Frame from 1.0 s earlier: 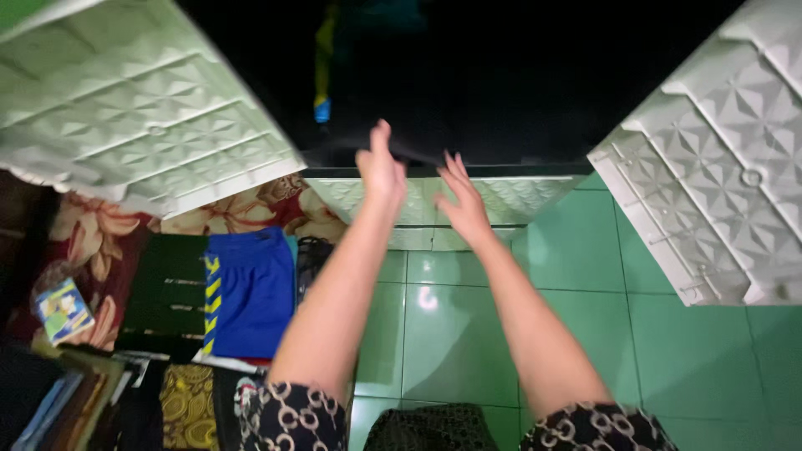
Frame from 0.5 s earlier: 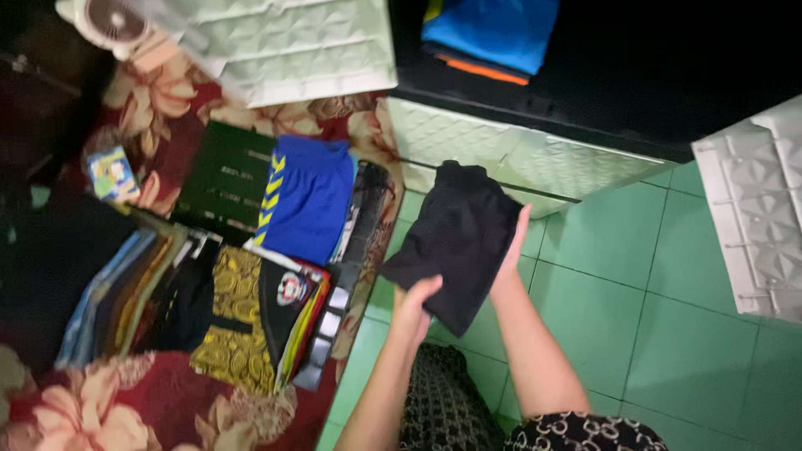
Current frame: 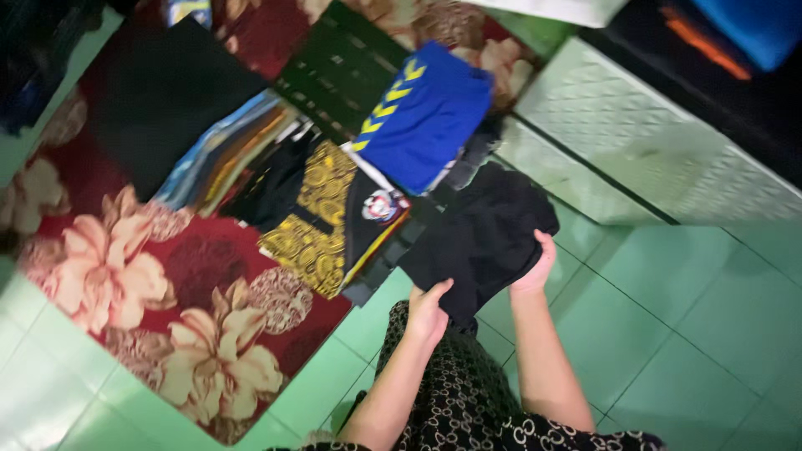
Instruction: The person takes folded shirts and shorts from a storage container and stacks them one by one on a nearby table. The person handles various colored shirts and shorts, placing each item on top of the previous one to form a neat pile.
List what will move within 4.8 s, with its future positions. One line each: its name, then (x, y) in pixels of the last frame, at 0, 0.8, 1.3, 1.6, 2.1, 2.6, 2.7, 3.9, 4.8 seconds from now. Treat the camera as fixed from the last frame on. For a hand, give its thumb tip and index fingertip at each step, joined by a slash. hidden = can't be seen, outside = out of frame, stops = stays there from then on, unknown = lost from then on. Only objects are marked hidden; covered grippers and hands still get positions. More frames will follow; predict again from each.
black folded shorts: (482, 241) (390, 101) (395, 107) (400, 111) (417, 114) stops
light blue shorts with yellow stripe: (758, 23) (758, 23) (758, 23) (758, 23) (758, 23) (758, 23) (758, 23) outside outside
left hand: (449, 282)/(439, 258) (388, 158)/(360, 147) (393, 179)/(361, 179) (388, 186)/(352, 178) (436, 197)/(390, 170) (502, 221)/(490, 169) (521, 219)/(513, 164) outside (643, 2)/outside
right hand: (538, 232)/(528, 208) (428, 94)/(431, 60) (448, 107)/(451, 111) (457, 113)/(462, 102) (469, 161)/(490, 146) (496, 201)/(509, 183) (520, 194)/(540, 172) (657, 119)/(715, 66) (635, 118)/(660, 89)

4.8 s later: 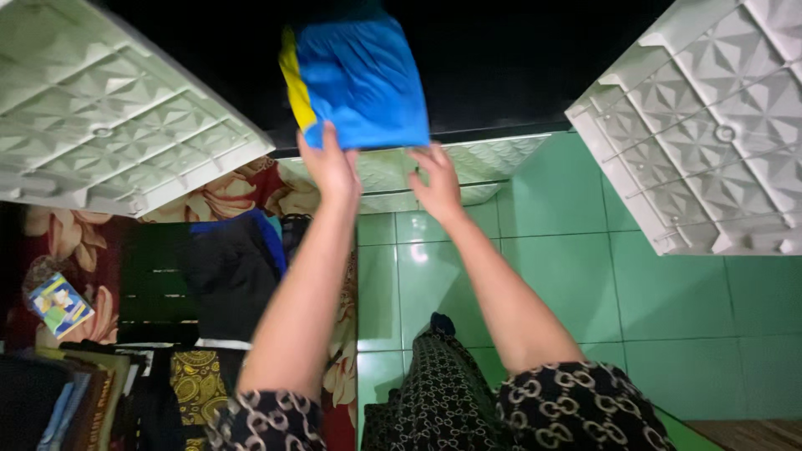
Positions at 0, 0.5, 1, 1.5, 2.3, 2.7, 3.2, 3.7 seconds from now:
light blue shorts with yellow stripe: (357, 85) (382, 321) (330, 366) (243, 300) (256, 295) (250, 296) stops
left hand: (328, 122)/(313, 114) (353, 345)/(341, 322) (336, 401)/(335, 381) (260, 335)/(240, 332) (301, 333)/(263, 342) (324, 354)/(269, 350) (360, 358)/(312, 331) (395, 310)/(357, 273)
right hand: (410, 177)/(410, 149) (425, 263)/(398, 254) (379, 315)/(362, 302) (277, 257)/(267, 236) (290, 259)/(301, 232) (310, 315)/(313, 285) (388, 316)/(400, 284) (443, 216)/(463, 168)

